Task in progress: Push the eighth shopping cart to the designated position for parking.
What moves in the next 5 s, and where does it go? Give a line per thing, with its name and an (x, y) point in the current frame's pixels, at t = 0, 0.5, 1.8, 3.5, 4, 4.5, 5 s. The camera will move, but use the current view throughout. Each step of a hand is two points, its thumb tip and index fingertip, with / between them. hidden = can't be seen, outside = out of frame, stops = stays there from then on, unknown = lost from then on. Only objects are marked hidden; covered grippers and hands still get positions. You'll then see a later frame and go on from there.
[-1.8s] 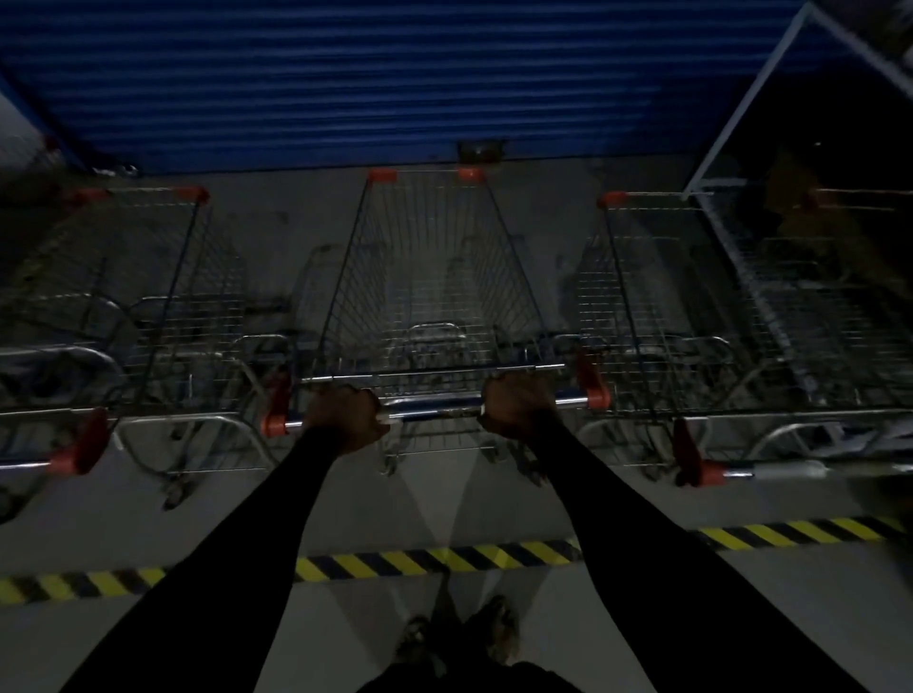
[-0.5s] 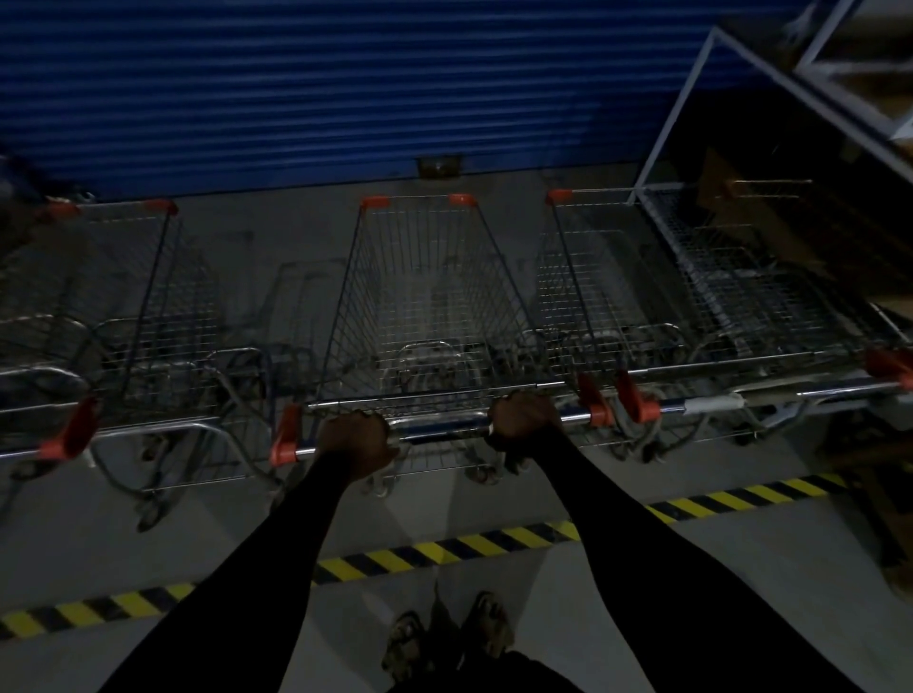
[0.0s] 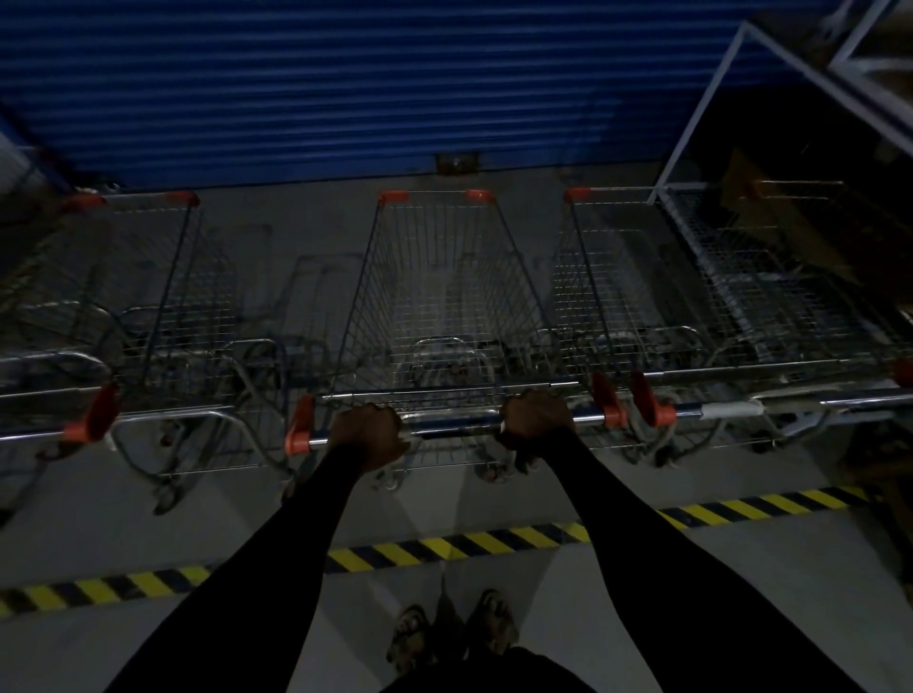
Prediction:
wire shopping cart with orange corners: (445, 321) (446, 320) (475, 319) stops
wire shopping cart with white-labelled blue handle: (107, 317) (107, 317) (107, 317) (101, 333) (120, 341) (181, 329) (229, 273)
left hand: (409, 440)/(388, 428) (406, 433)/(386, 418) (261, 486)/(206, 428) outside outside outside (84, 355)/(78, 354)
right hand: (502, 426)/(514, 419) (507, 419)/(513, 416) (299, 449)/(304, 401) outside/(7, 435) (19, 468)/(51, 452) (111, 450)/(138, 434) (201, 357)/(207, 350)

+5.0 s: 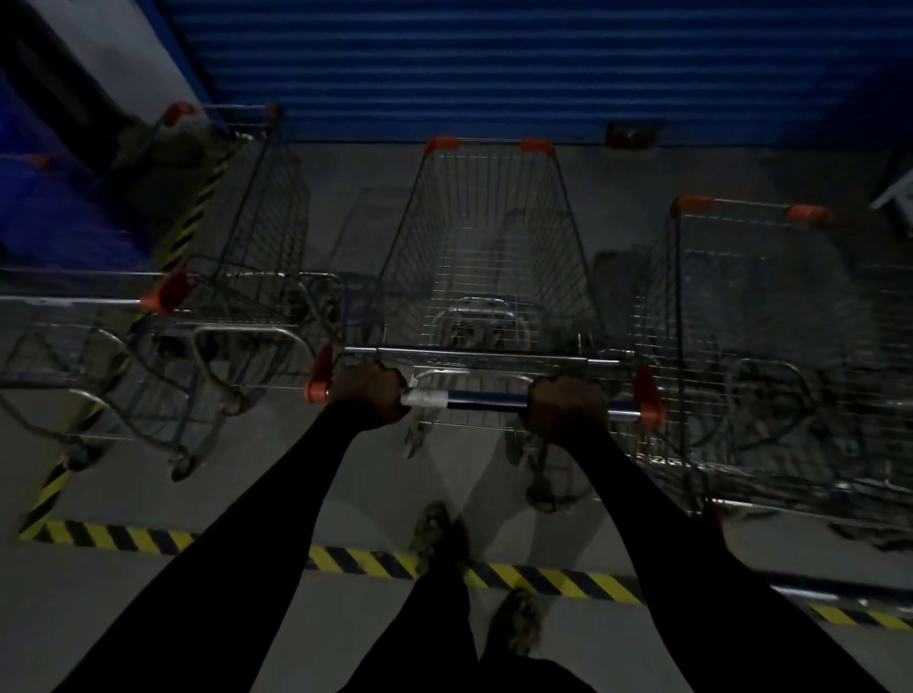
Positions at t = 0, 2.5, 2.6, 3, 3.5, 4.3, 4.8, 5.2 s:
wire shopping cart with white-labelled blue handle: (485, 283) (472, 336) (474, 338) (481, 340) (482, 340) (485, 339) (488, 338) (517, 338)
left hand: (410, 399)/(394, 392) (367, 490)/(347, 471) (365, 499)/(341, 491) (375, 500)/(360, 477) (374, 509)/(362, 485) (375, 515)/(363, 491) (381, 527)/(369, 498) (338, 561)/(328, 482)

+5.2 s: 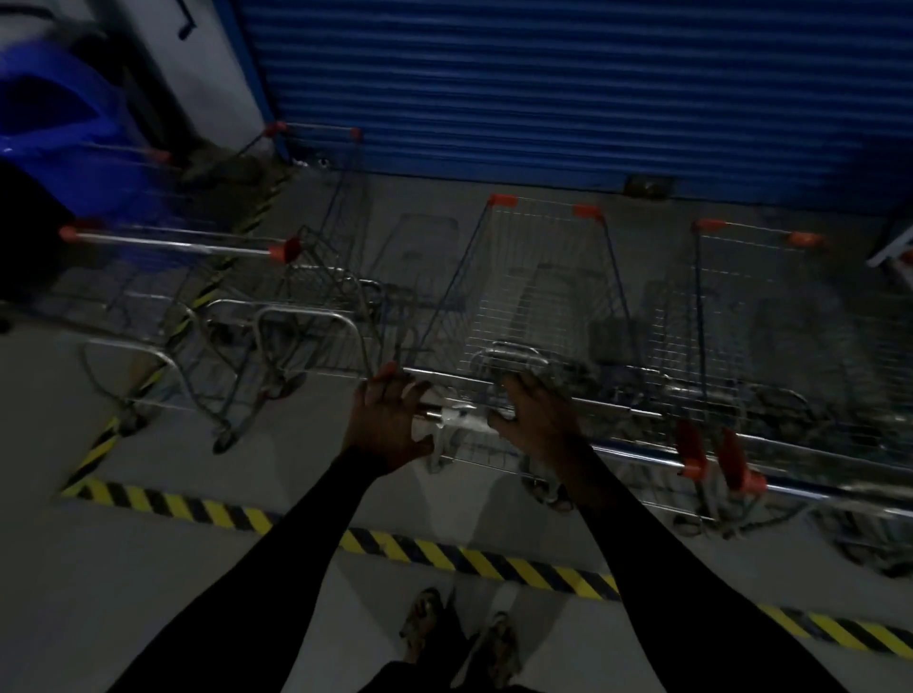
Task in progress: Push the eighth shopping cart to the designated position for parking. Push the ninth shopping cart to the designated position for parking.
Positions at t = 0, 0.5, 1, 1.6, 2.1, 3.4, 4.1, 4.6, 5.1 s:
wire shopping cart with small orange corners: (271, 229) (271, 229) (271, 229) (271, 213) (282, 216) (385, 162) (342, 205) (335, 241) (332, 272)
left hand: (432, 445)/(423, 388) (273, 425)/(248, 364) (159, 352)/(138, 286) (130, 258)/(132, 244) (150, 250)/(152, 243) (290, 167)/(287, 163) (208, 215)/(213, 227) (184, 279)/(185, 274) (170, 328)/(174, 319)
right hand: (487, 414)/(499, 388) (297, 393)/(317, 353) (202, 336)/(222, 287) (192, 259)/(215, 223) (211, 260)/(236, 263) (340, 174)/(360, 172) (281, 239)/(304, 233) (254, 295)/(281, 288) (236, 344)/(267, 340)

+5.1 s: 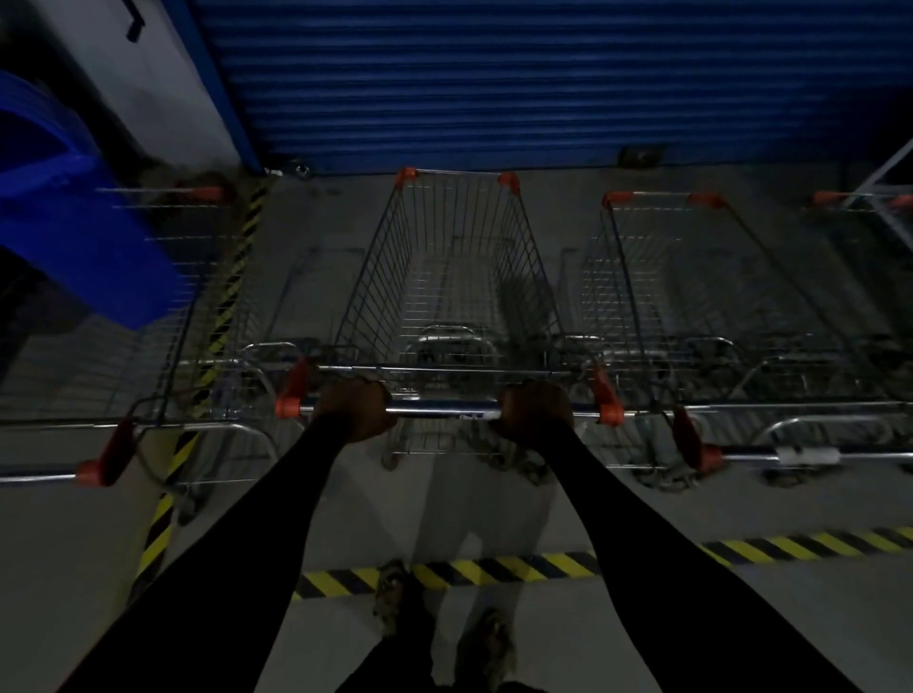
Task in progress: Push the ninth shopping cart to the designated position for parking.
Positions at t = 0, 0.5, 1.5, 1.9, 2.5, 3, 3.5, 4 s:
wire shopping cart with small orange corners: (452, 303) (462, 320) (468, 319) (469, 322) (501, 316) stops
wire shopping cart with one orange front corner: (114, 350) (114, 350) (114, 350) (114, 350) (114, 350) (114, 350) (153, 338) (178, 331)
left hand: (394, 417)/(381, 404) (401, 454)/(387, 438) (412, 453)/(393, 439) (423, 470)/(410, 441) (282, 526)/(241, 453) (4, 551)/outside outside outside
right hand: (488, 422)/(507, 407) (505, 463)/(527, 443) (520, 464)/(538, 446) (507, 475)/(522, 445) (322, 494)/(327, 444) (41, 545)/(41, 468) outside (48, 477)/(50, 468)

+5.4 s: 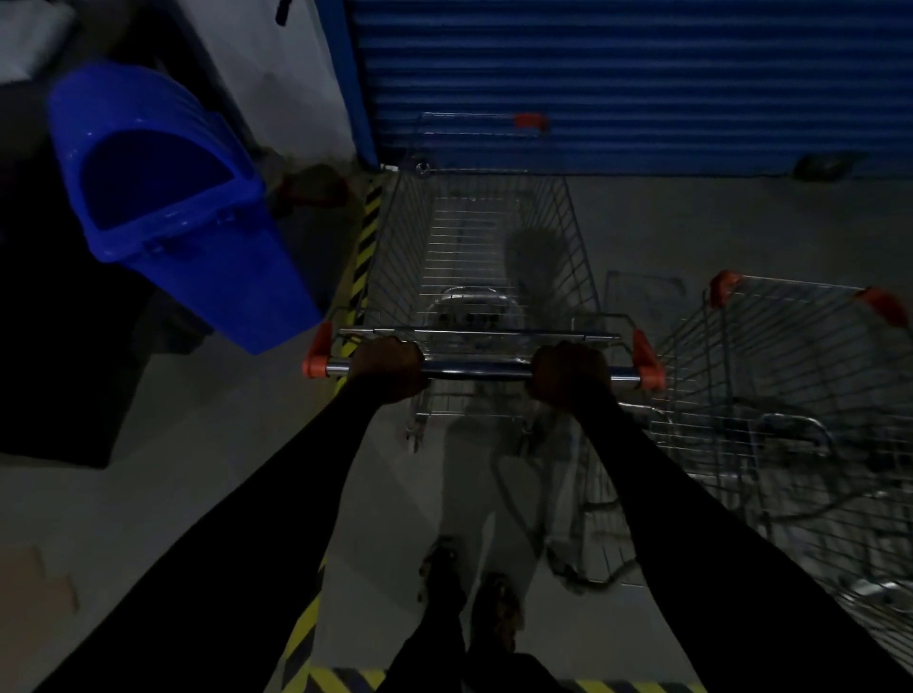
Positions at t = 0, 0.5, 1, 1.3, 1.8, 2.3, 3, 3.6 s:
wire shopping cart with one orange front corner: (478, 264) (471, 290) (443, 362) (438, 395) (444, 438) (462, 466) (472, 463) (479, 462)
left hand: (408, 407)/(390, 386) (407, 446)/(381, 452) (357, 576)/(340, 549) (328, 650)/(308, 631) outside outside outside outside
right hand: (528, 383)/(545, 369) (528, 440)/(542, 421) (488, 586)/(509, 553) (473, 664)/(501, 628) outside outside outside outside

